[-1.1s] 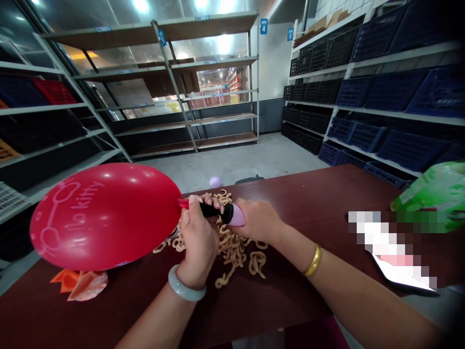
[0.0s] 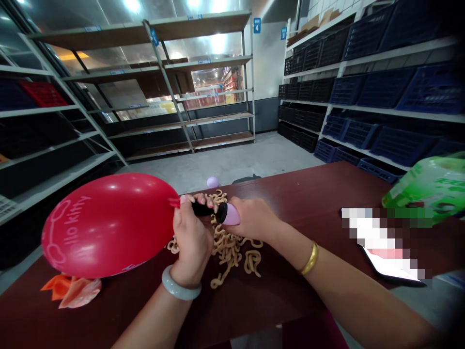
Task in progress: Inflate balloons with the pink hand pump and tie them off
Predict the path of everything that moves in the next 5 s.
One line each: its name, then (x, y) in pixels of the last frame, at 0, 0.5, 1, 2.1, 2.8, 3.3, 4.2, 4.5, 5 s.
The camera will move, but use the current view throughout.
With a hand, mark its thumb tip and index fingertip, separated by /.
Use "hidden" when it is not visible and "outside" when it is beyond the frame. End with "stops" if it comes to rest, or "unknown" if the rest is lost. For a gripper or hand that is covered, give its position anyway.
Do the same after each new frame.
red Hello Kitty balloon: (110, 225) (22, 230) (122, 198) (158, 166) (129, 141) (141, 183) (193, 168) (212, 172) (199, 167)
pink hand pump: (231, 214) (234, 213) (230, 216) (274, 200) (278, 210) stops
beige string tie: hidden hidden hidden hidden hidden (220, 201) (205, 205) (210, 204) (167, 179)
left hand: (188, 195)/(192, 202) (148, 195)/(153, 202) (194, 196)/(199, 202) (185, 199)/(181, 210) (187, 194)/(184, 200) (173, 193)/(172, 204) (208, 201)/(212, 207) (212, 201)/(216, 206) (198, 196)/(199, 205)
right hand: (225, 224)/(232, 209) (233, 222)/(241, 209) (227, 227)/(228, 204) (264, 204)/(265, 192) (244, 206)/(242, 207) (231, 191)/(231, 197) (211, 208)/(207, 207) (213, 204)/(212, 205) (187, 178)/(183, 180)

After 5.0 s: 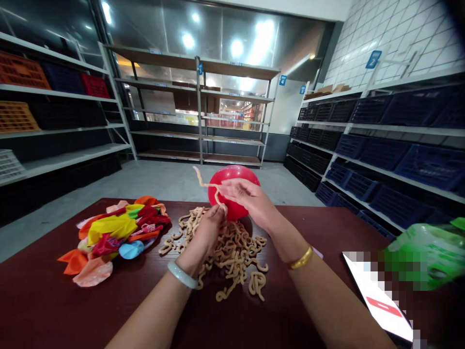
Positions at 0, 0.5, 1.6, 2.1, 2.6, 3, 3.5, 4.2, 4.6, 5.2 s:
red Hello Kitty balloon: (234, 182) (212, 156) (222, 180) (224, 169) (233, 178) (221, 170) (227, 174) (225, 168) (226, 175) (219, 166)
beige string tie: (211, 186) (218, 204) (231, 217) stops
left hand: (229, 206)/(225, 214) (222, 205)/(218, 214) (231, 211)/(234, 218) (234, 212)/(236, 219) (236, 214)/(237, 221) (236, 214)/(238, 221) (236, 214)/(239, 221) (233, 212)/(235, 219) (233, 213)/(235, 221) (235, 214)/(239, 217)

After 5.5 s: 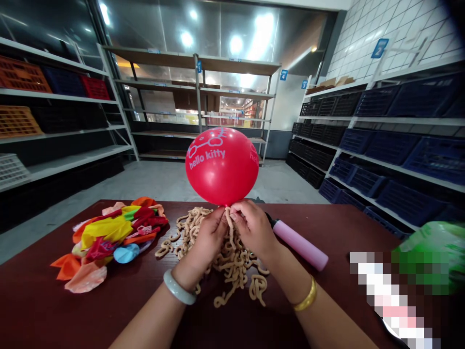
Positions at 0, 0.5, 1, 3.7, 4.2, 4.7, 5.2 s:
red Hello Kitty balloon: (222, 166) (224, 167) (218, 167) (199, 167) hidden hidden hidden
beige string tie: (230, 220) (231, 220) (233, 220) (211, 192) hidden hidden hidden
left hand: (231, 215)/(238, 215) (233, 216)/(238, 219) (234, 217)/(238, 223) (201, 200)/(212, 212) (177, 206)/(194, 212) (172, 203)/(171, 198) (218, 204)/(215, 204)
right hand: (235, 212)/(231, 216) (234, 214)/(232, 214) (236, 213)/(235, 213) (213, 176)/(216, 178) unknown

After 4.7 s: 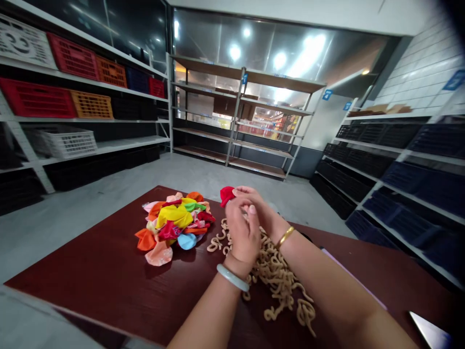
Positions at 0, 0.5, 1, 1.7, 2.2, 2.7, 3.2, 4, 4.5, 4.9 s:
pink hand pump: (336, 261) (331, 256) (327, 252) (299, 233) (295, 245) (291, 245) (291, 244) (292, 244) (293, 247) (298, 249)
plain red balloon: hidden (273, 211) (288, 228) (243, 207) (237, 226) (224, 225) (219, 194) (266, 210) (271, 211) (260, 207)
left hand: (251, 208)/(250, 203) (274, 216)/(268, 214) (279, 224)/(281, 222) (244, 206)/(247, 201) (230, 192)/(232, 195) (226, 212)/(228, 211) (220, 193)/(224, 189) (270, 210)/(269, 211) (282, 214)/(277, 212) (281, 211)/(275, 204)

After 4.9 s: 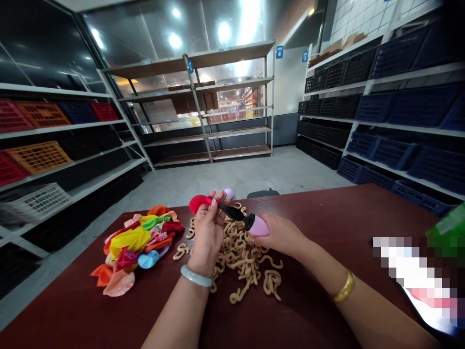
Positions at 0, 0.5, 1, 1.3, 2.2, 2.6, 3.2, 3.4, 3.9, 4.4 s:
plain red balloon: (199, 204) (212, 204) (215, 207) (213, 208) (162, 201) (197, 201) (166, 208) (195, 207) (140, 208) (188, 207)
left hand: (219, 200)/(214, 195) (224, 202)/(226, 202) (230, 205)/(234, 204) (227, 204)/(229, 206) (184, 201)/(191, 205) (224, 205)/(228, 213) (197, 205)/(198, 211) (223, 209)/(224, 216) (178, 201)/(180, 206) (227, 210)/(226, 217)

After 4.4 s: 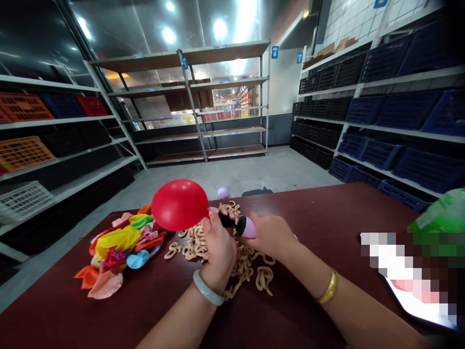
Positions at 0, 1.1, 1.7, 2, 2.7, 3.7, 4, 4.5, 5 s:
plain red balloon: (179, 205) (170, 197) (173, 202) (169, 196) (178, 201) (172, 197) (164, 192) (143, 196) (131, 195)
left hand: (219, 207)/(219, 214) (205, 203)/(207, 210) (211, 208)/(213, 214) (208, 204)/(209, 212) (216, 209)/(220, 215) (214, 207)/(215, 213) (210, 203)/(210, 211) (196, 203)/(195, 211) (198, 201)/(196, 207)

